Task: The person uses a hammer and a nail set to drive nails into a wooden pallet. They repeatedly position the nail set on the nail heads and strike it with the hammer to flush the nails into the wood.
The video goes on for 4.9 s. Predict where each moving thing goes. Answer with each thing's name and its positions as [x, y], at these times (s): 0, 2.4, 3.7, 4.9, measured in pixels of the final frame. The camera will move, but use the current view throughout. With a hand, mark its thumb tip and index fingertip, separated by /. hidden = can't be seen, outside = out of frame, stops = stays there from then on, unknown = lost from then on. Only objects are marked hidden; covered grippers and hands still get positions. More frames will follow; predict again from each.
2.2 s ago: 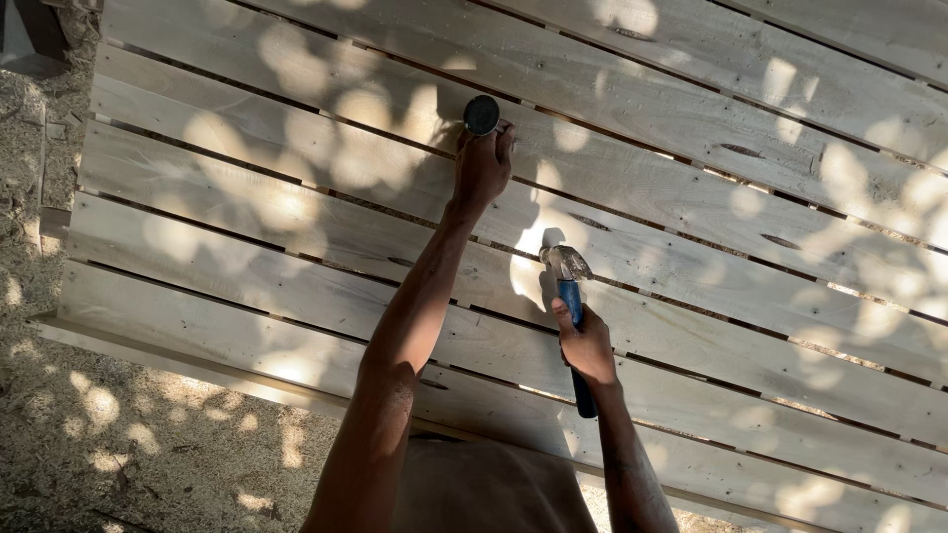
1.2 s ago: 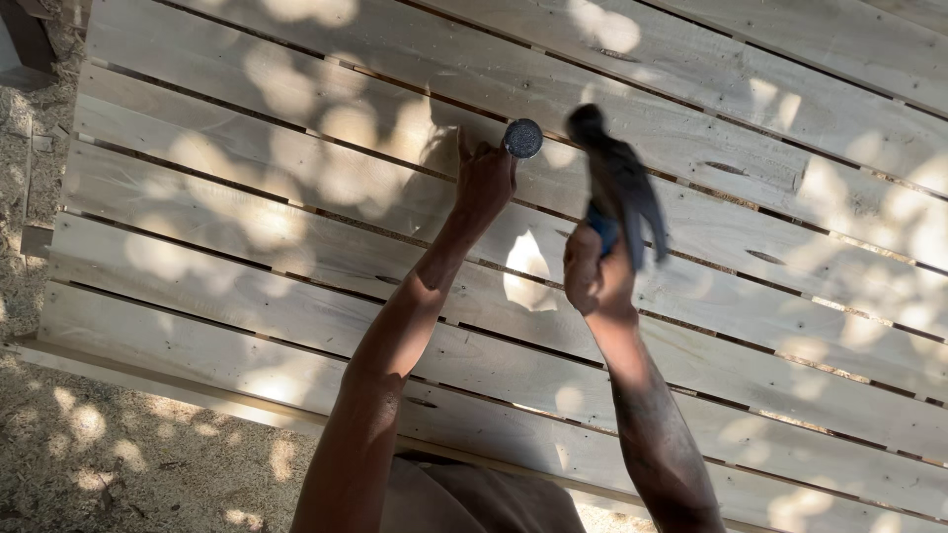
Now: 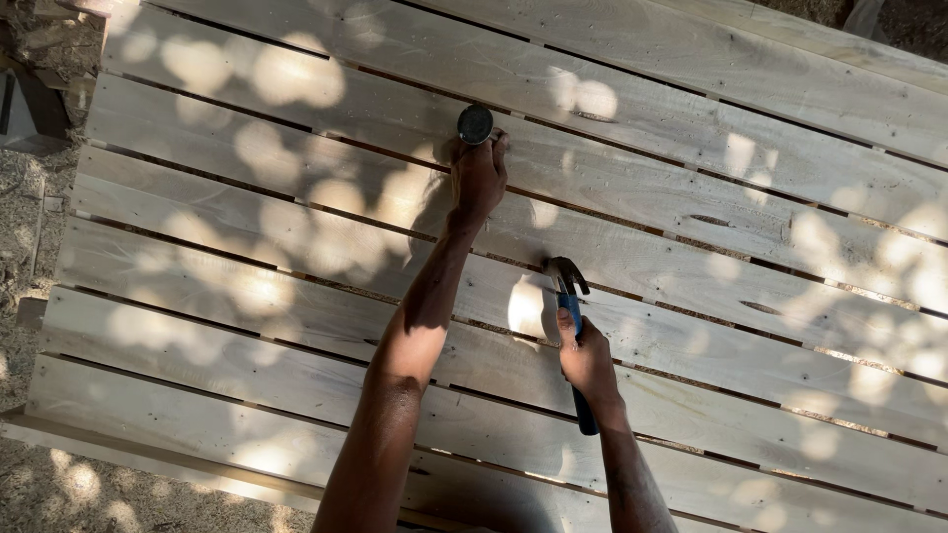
claw hammer with blue handle: [570, 314] [421, 482] [297, 479] [305, 487]
metal nail set with round flat head: [477, 127] [211, 497] [175, 444] [184, 449]
left hand: [503, 138]/[501, 143] [227, 487]/[231, 476] [200, 451]/[214, 447] [207, 451]/[223, 450]
right hand: [562, 312]/[561, 343] [401, 484]/[419, 503] [279, 494]/[317, 505] [282, 501]/[321, 508]

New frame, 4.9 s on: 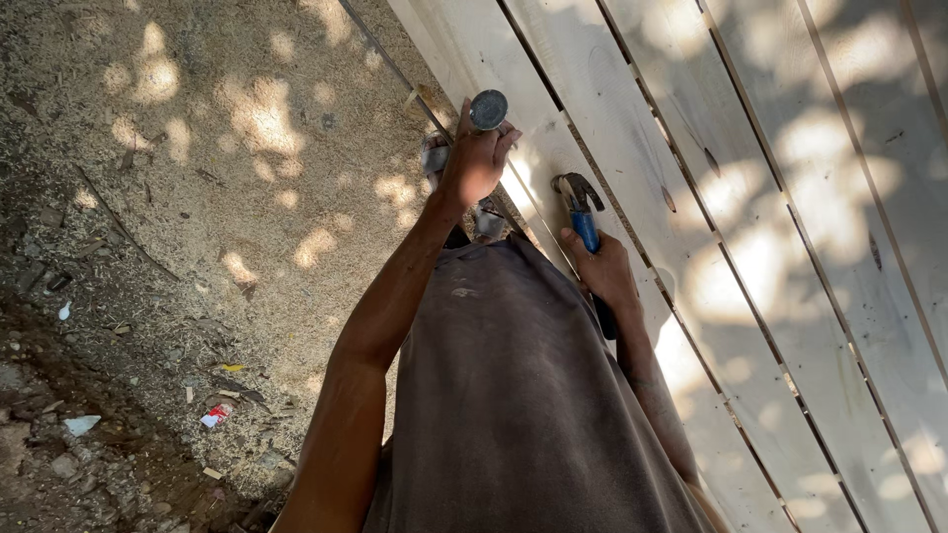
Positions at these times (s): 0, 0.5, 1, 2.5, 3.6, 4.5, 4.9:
claw hammer with blue handle: [587, 232] [585, 227] [636, 212] [593, 243] [623, 159] [592, 248] [607, 232]
metal nail set with round flat head: [489, 116] [500, 116] [535, 132] [524, 87] [553, 102] [586, 60] [591, 67]
left hand: [513, 134]/[509, 147] [519, 136]/[513, 142] [524, 149]/[515, 155] [551, 109]/[546, 119] [554, 119]/[551, 128] [603, 82]/[599, 85] [603, 85]/[597, 94]
right hand: [564, 228]/[574, 260] [565, 222]/[576, 257] [599, 207]/[609, 212] [573, 248]/[590, 275] [612, 177]/[623, 194] [573, 263]/[584, 283] [586, 246]/[597, 265]

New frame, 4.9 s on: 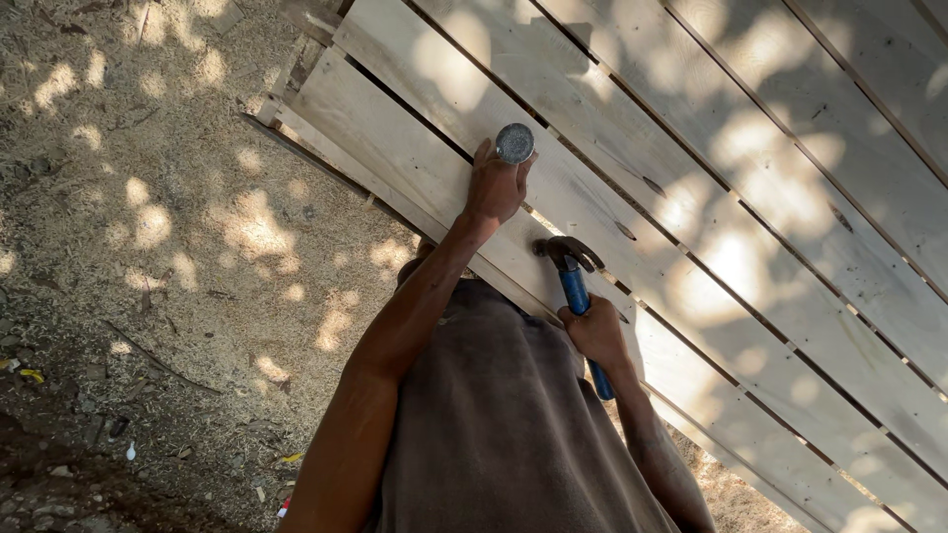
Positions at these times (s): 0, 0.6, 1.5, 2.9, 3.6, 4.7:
claw hammer with blue handle: [575, 290] [592, 191] [586, 247] [632, 196] [674, 63] [725, 80]
metal nail set with round flat head: [514, 147] [502, 131] [574, 58] outside outside [635, 13]
left hand: [530, 160]/[528, 165] [526, 158]/[519, 169] [589, 82]/[582, 87] outside/[644, 2] outside [633, 33]/[634, 30]
right hand: [560, 308]/[575, 323] [572, 225]/[594, 242] [571, 261]/[579, 276] [613, 210]/[619, 221] [648, 93]/[655, 100] [689, 82]/[703, 115]

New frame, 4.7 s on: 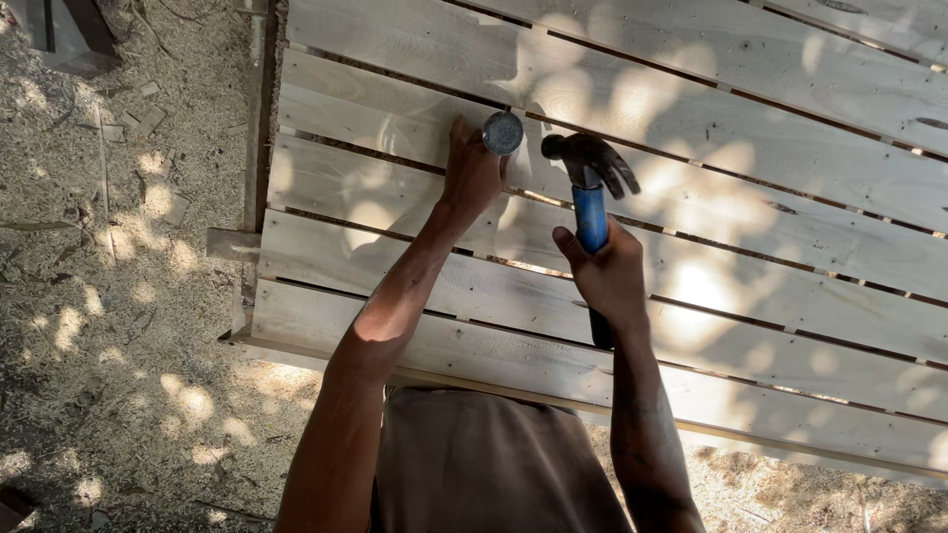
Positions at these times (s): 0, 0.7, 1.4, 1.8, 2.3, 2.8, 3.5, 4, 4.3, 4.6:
claw hammer with blue handle: [591, 219] [598, 212] [595, 240] [599, 242] [861, 202] [640, 143] [611, 170] [622, 142] outside [642, 36]
metal nail set with round flat head: [501, 136] [490, 95] [497, 46] [505, 41] [546, 51] [514, 23] outside outside outside outside
left hand: [507, 152]/[508, 148] [512, 115]/[507, 119] [531, 53]/[527, 54] [532, 59]/[530, 59] [537, 71]/[536, 71] [533, 46]/[531, 51] outside outside outside outside
right hand: [561, 233]/[586, 254] [569, 235]/[585, 232] [581, 261]/[594, 244] [580, 261]/[584, 276] [701, 189]/[711, 215] [615, 177]/[621, 187] [593, 196]/[597, 205] [603, 165]/[607, 177] outside/[742, 66] [623, 77]/[632, 91]

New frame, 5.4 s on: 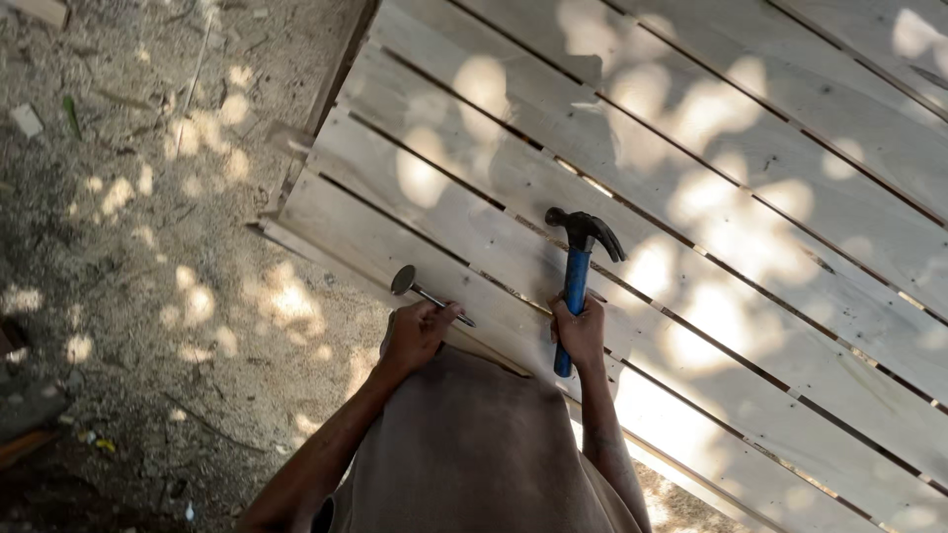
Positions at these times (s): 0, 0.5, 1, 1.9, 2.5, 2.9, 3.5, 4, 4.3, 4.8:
claw hammer with blue handle: [575, 277] [495, 309] [406, 278] [397, 267] [369, 263] [256, 284] [380, 240] [377, 277] stops
metal nail set with round flat head: [427, 295] [379, 395] [297, 338] [225, 208] [266, 202] [304, 206] [290, 194] [270, 184] [253, 176] [278, 168]
left hand: [456, 311]/[450, 320] [417, 407]/[420, 403] [322, 356]/[335, 350] [252, 209]/[262, 209] [278, 214]/[281, 208] [294, 222]/[292, 226] [288, 215]/[297, 213] [287, 197]/[296, 199] [273, 182]/[285, 184] [288, 180]/[298, 176]
right hand: [552, 300]/[556, 308] [492, 334]/[505, 335] [402, 302]/[417, 301] [392, 289]/[401, 301] [357, 282]/[372, 292] [217, 298]/[251, 309] [368, 275]/[394, 275] [368, 303]/[389, 313] [360, 295]/[377, 304] [366, 293]/[382, 301]

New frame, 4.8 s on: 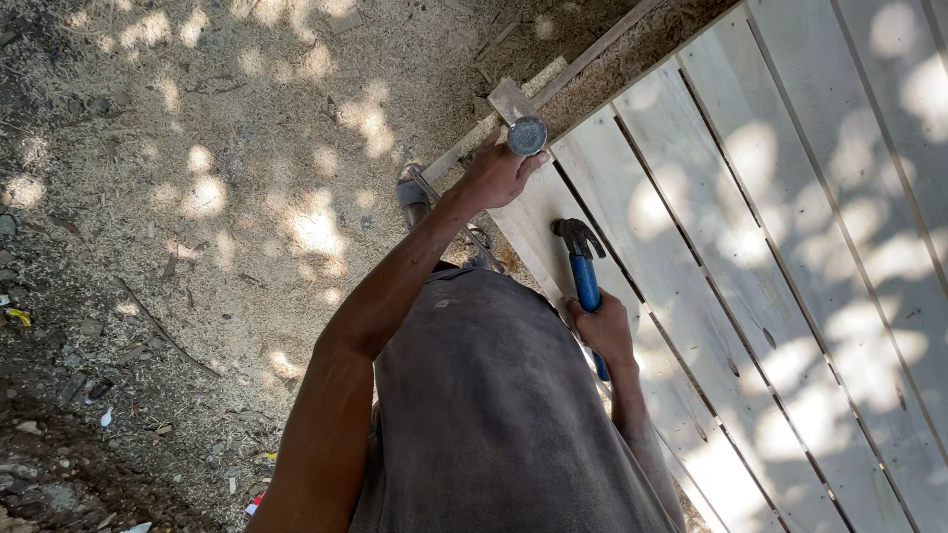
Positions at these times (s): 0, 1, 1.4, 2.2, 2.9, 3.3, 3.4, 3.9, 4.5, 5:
claw hammer with blue handle: [585, 283] [620, 220] [592, 277] [690, 256] [616, 233] [608, 223] [605, 219] [593, 202] [592, 220] [584, 222]
metal nail set with round flat head: [526, 138] [545, 130] [537, 106] [577, 132] [539, 124] [482, 123] [464, 112] [513, 116] [581, 85] [593, 74]
left hand: [539, 157]/[536, 153] [544, 163]/[543, 163] [561, 133]/[555, 137] [566, 146]/[553, 153] [552, 146]/[551, 138] [495, 137]/[498, 139] [478, 134]/[480, 139] [535, 138]/[542, 137] [600, 105]/[595, 106] [607, 106]/[603, 104]
right hand: [569, 301]/[575, 312] [589, 259]/[604, 275] [578, 303]/[587, 309] [642, 269]/[655, 289] [589, 220]/[599, 243] unknown

